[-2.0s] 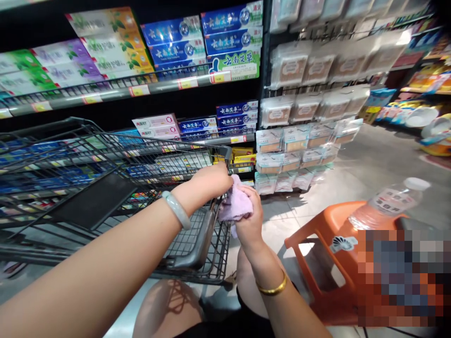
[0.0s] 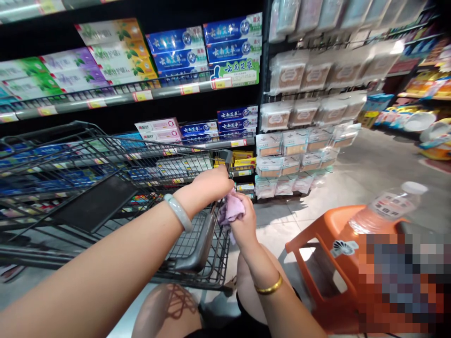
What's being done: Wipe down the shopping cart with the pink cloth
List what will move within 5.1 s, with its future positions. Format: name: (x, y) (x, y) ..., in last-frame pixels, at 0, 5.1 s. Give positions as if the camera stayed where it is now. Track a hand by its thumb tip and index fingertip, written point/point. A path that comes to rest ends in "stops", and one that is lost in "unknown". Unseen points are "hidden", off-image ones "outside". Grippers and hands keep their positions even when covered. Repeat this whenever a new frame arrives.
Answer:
black wire shopping cart: (127, 203) (148, 209)

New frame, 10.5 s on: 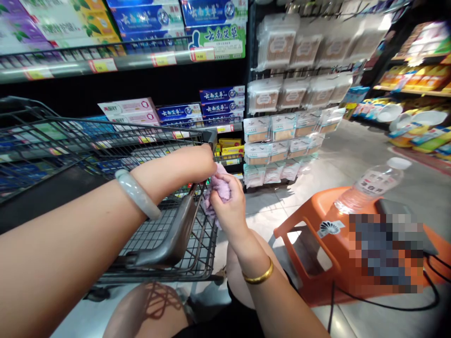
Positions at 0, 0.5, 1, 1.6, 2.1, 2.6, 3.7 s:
pink cloth: (218, 189) (215, 191) (216, 190) (215, 190) (217, 189) (217, 189) (219, 171)
right hand: (215, 191)/(215, 177) (213, 193)/(212, 178) (215, 192)/(214, 177) (213, 192)/(213, 177) (215, 192)/(214, 177) (215, 191)/(214, 176) (215, 172)/(219, 159)

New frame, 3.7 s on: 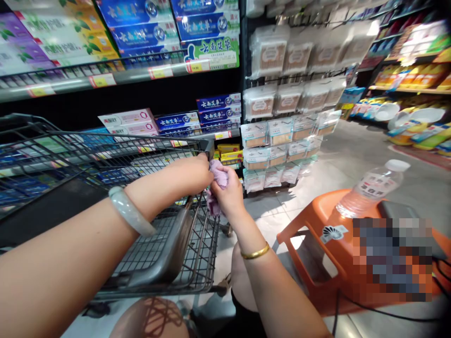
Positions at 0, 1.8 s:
pink cloth: (217, 180) (217, 171)

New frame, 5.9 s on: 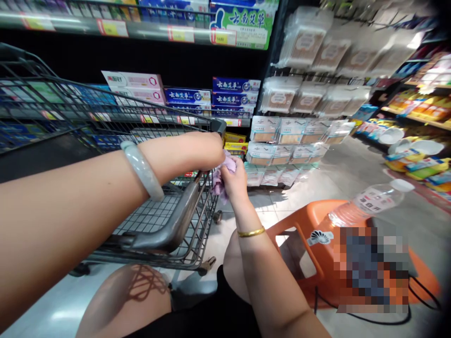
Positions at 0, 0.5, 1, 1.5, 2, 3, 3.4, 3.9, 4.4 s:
pink cloth: (225, 173) (225, 160) (224, 154) (215, 168) (220, 159) (216, 178) (216, 176) (216, 184) (220, 172)
black wire shopping cart: hidden (101, 170) (93, 168) (43, 186) (62, 188) (85, 188) (85, 187) (83, 188) (61, 187)
right hand: (222, 165)/(226, 155) (219, 163)/(224, 150) (221, 159)/(225, 146) (214, 163)/(218, 151) (218, 157)/(223, 146) (217, 173)/(217, 163) (216, 175)/(217, 164) (215, 176)/(216, 168) (219, 164)/(220, 157)

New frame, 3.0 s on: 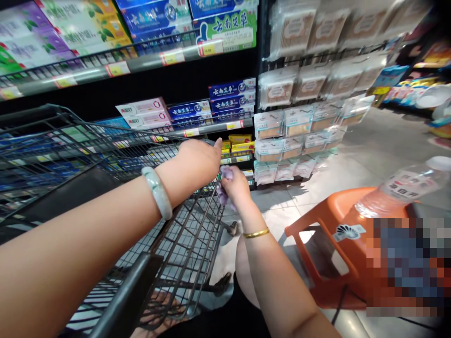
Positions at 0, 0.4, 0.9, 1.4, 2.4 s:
pink cloth: (225, 185) (225, 183) (226, 190) (227, 179) (215, 149)
black wire shopping cart: (113, 216) (113, 215) (112, 216) (97, 217) (31, 237)
left hand: (213, 158)/(223, 139) (214, 158)/(222, 138) (210, 158)/(219, 134) (213, 162)/(212, 137) (201, 188)/(193, 155)
right hand: (224, 180)/(223, 170) (224, 182)/(223, 171) (224, 183)/(223, 175) (224, 172)/(225, 164) (218, 139)/(213, 133)

